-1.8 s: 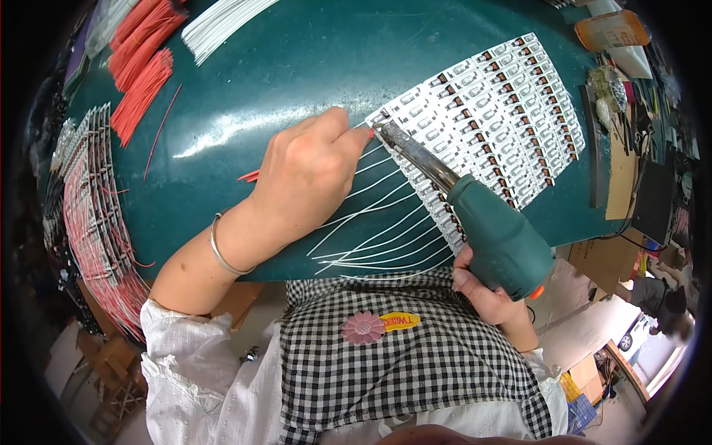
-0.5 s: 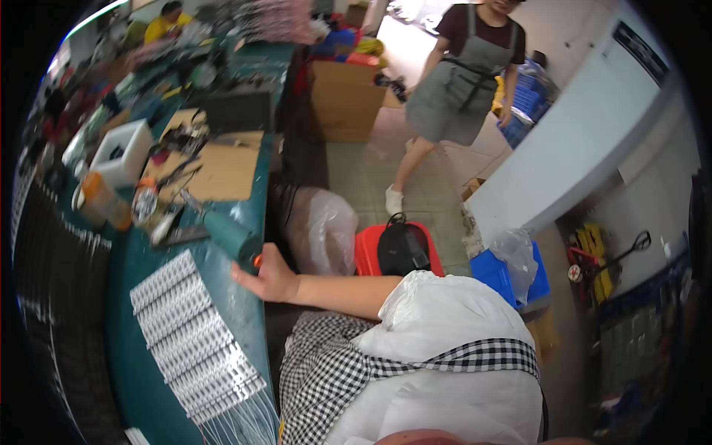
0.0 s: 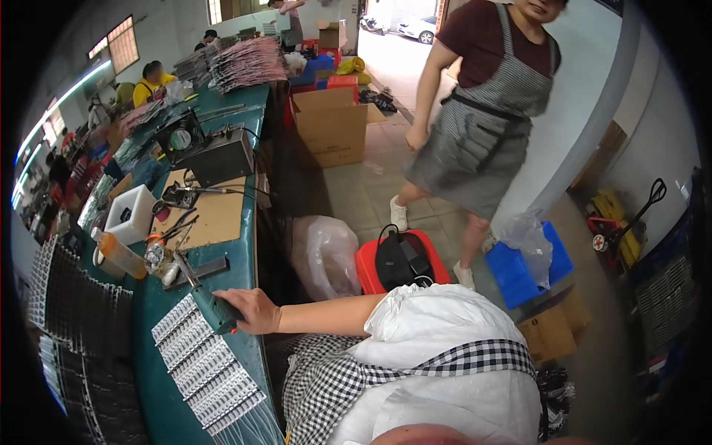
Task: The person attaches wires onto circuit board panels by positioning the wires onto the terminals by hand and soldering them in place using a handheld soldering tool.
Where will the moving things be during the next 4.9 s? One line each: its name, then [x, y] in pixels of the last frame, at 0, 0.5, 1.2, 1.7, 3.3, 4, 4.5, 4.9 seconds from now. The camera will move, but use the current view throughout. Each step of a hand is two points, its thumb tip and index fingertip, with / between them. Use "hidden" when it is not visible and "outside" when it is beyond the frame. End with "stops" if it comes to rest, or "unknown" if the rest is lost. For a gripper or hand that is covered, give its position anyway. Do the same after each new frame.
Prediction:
green soldering gun: hidden [209, 304] [208, 305] hidden [210, 315] [186, 228] [177, 270] [219, 354]

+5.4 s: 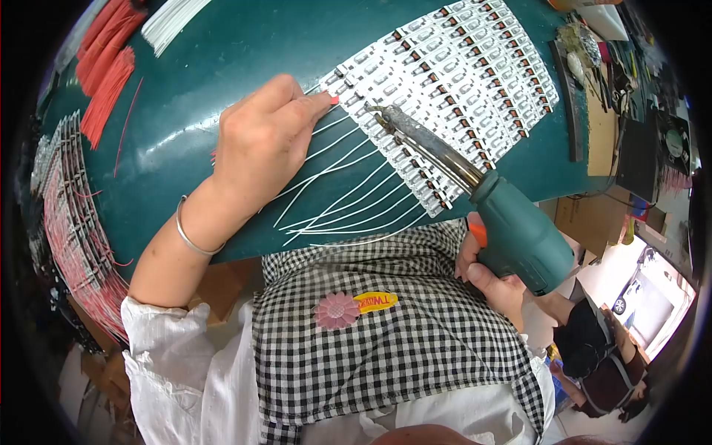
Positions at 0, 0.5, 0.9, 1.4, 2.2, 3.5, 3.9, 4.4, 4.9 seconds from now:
green soldering gun: [501, 207] [482, 184] [471, 180] [516, 174] [491, 194] [478, 188] [510, 187] [511, 197] [493, 202]
small bunch of red wires: [215, 159] [218, 156] [218, 157] [220, 157] [227, 156] [228, 158] [228, 158] [223, 162] [237, 167]
left hand: [318, 110]/[324, 104] [317, 116]/[329, 104] [321, 116]/[328, 105] [323, 115]/[330, 107] [331, 127]/[330, 122] [329, 128]/[332, 119] [334, 125]/[342, 115] [328, 122]/[335, 116] [339, 136]/[350, 128]
right hand: [457, 270]/[469, 208] [439, 251]/[449, 214] [432, 245]/[447, 198] [461, 247]/[479, 183] [451, 259]/[457, 240] [446, 256]/[449, 247] [459, 255]/[478, 194] [462, 269]/[472, 207] [456, 267]/[460, 251]

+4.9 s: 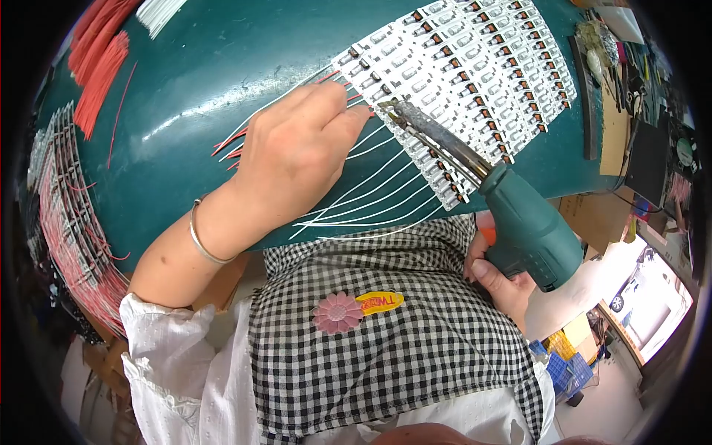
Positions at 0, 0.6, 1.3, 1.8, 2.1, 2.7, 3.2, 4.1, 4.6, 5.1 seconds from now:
green soldering gun: [511, 199] [507, 200] [659, 143] [581, 209] [512, 217] [501, 214] [539, 221] [510, 221] [536, 229] [536, 239]
small bunch of red wires: [236, 155] [237, 157] [235, 151] [238, 163] [240, 159] [244, 158] [241, 158] [248, 173] stops
left hand: [350, 121]/[363, 113] [350, 124]/[364, 113] [357, 124]/[371, 118] [358, 140]/[379, 130] [359, 137]/[373, 126] [363, 138]/[371, 128] [358, 136]/[374, 127] [365, 143]/[388, 136] [370, 145]/[387, 138] [374, 150]/[395, 146]
right hand: [469, 265]/[474, 249] [465, 263]/[474, 227] [634, 142]/[641, 137] [534, 260]/[552, 199] [473, 267]/[477, 254] [464, 265]/[475, 262] [490, 277]/[509, 217] [473, 275]/[478, 258] [486, 279]/[504, 226] [487, 289]/[507, 234]

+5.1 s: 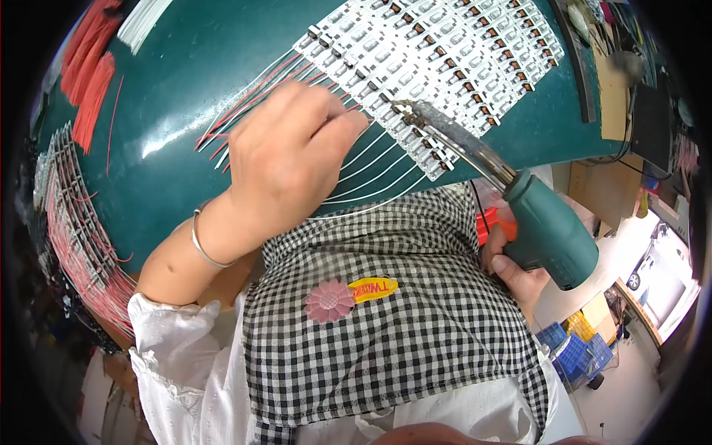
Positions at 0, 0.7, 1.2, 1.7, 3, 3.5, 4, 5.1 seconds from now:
green soldering gun: [534, 205] [506, 205] [540, 202] [651, 162] [639, 125] [636, 144] [583, 94] [561, 199]
small bunch of red wires: [227, 165] [351, 110] [355, 110] [346, 107] [278, 117] stops
small bunch of red wires: hidden hidden hidden hidden [85, 103] [74, 94] [455, 108] [246, 164]
left hand: [338, 122]/[355, 114] [344, 132]/[367, 117] [344, 131]/[366, 118] [349, 133]/[373, 120] [100, 96]/[93, 100] [74, 89]/[71, 87] [441, 114]/[440, 120] [362, 144]/[381, 133]
right hand: [484, 263]/[501, 202] [471, 256]/[479, 239] [489, 261]/[497, 206] [622, 204]/[629, 150] [606, 164]/[618, 121] [595, 192]/[612, 139] [568, 196]/[585, 110] [536, 265]/[543, 196]

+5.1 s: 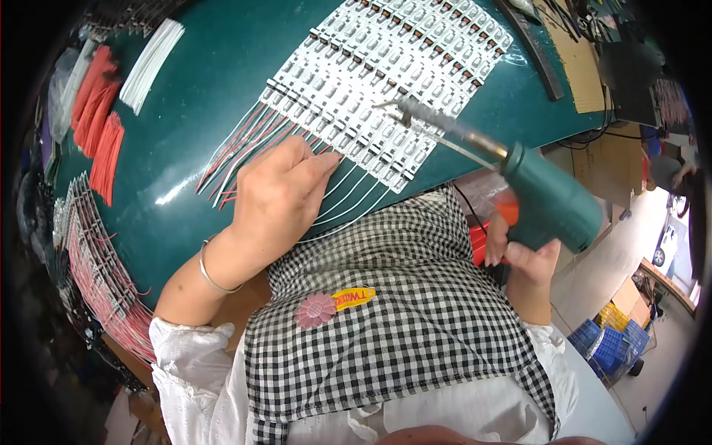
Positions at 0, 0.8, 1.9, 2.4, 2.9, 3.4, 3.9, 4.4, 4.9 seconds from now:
green soldering gun: [532, 180] [468, 206] [585, 103] [574, 88] stops
small bunch of red wires: [230, 197] [238, 213] hidden hidden hidden [130, 291] [232, 344] hidden hidden
small green packet: hidden hidden [674, 246] [674, 246] [622, 234] [429, 295] [222, 342] hidden hidden
left hand: [322, 169]/[333, 156] [330, 170]/[336, 159] [337, 168]/[348, 163] [345, 170]/[347, 166] [342, 162]/[346, 160] [166, 218]/[163, 205] [227, 315]/[226, 318] [203, 180]/[203, 176] [217, 218]/[221, 211]
right hand: [508, 250]/[505, 181] [455, 260]/[457, 248] [600, 124]/[586, 119] [646, 257]/[641, 265] [616, 224]/[624, 213] [454, 275]/[429, 237] [248, 330]/[217, 302] [325, 331]/[308, 290] [610, 96]/[611, 80]

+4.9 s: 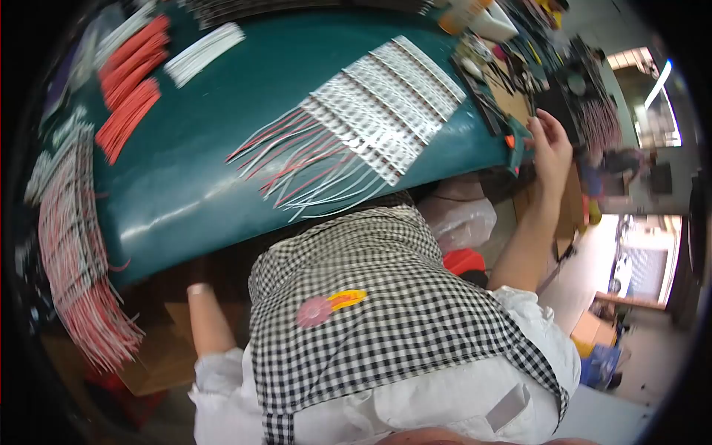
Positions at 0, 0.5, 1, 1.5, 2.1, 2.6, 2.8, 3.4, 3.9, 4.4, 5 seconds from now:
green soldering gun: [515, 129] [511, 126] [520, 139] [544, 168] [462, 215] [448, 221] [447, 223] [471, 218] [463, 223] [467, 224] [485, 218]
small bunch of red wires: hidden hidden [284, 192] [292, 190] [288, 191] [289, 191] [289, 190] [289, 191] [277, 173] [287, 193] [287, 192]
left hand: [198, 225]/[202, 220] [302, 196]/[312, 193] [350, 166]/[359, 157] [350, 169]/[357, 160] [350, 170]/[356, 161] [352, 168]/[357, 161] [352, 168]/[358, 160] [355, 166]/[358, 160] [343, 157]/[348, 156] [354, 171]/[357, 168] [353, 172]/[357, 165]
right hand: [533, 118]/[535, 110] [504, 126]/[520, 127] [512, 150]/[523, 155] [534, 192]/[509, 160] [448, 237]/[448, 215] [439, 240]/[440, 224] [438, 239]/[441, 220] [455, 241]/[459, 214] [447, 249]/[450, 234] [448, 252]/[451, 238] [460, 244]/[462, 228]

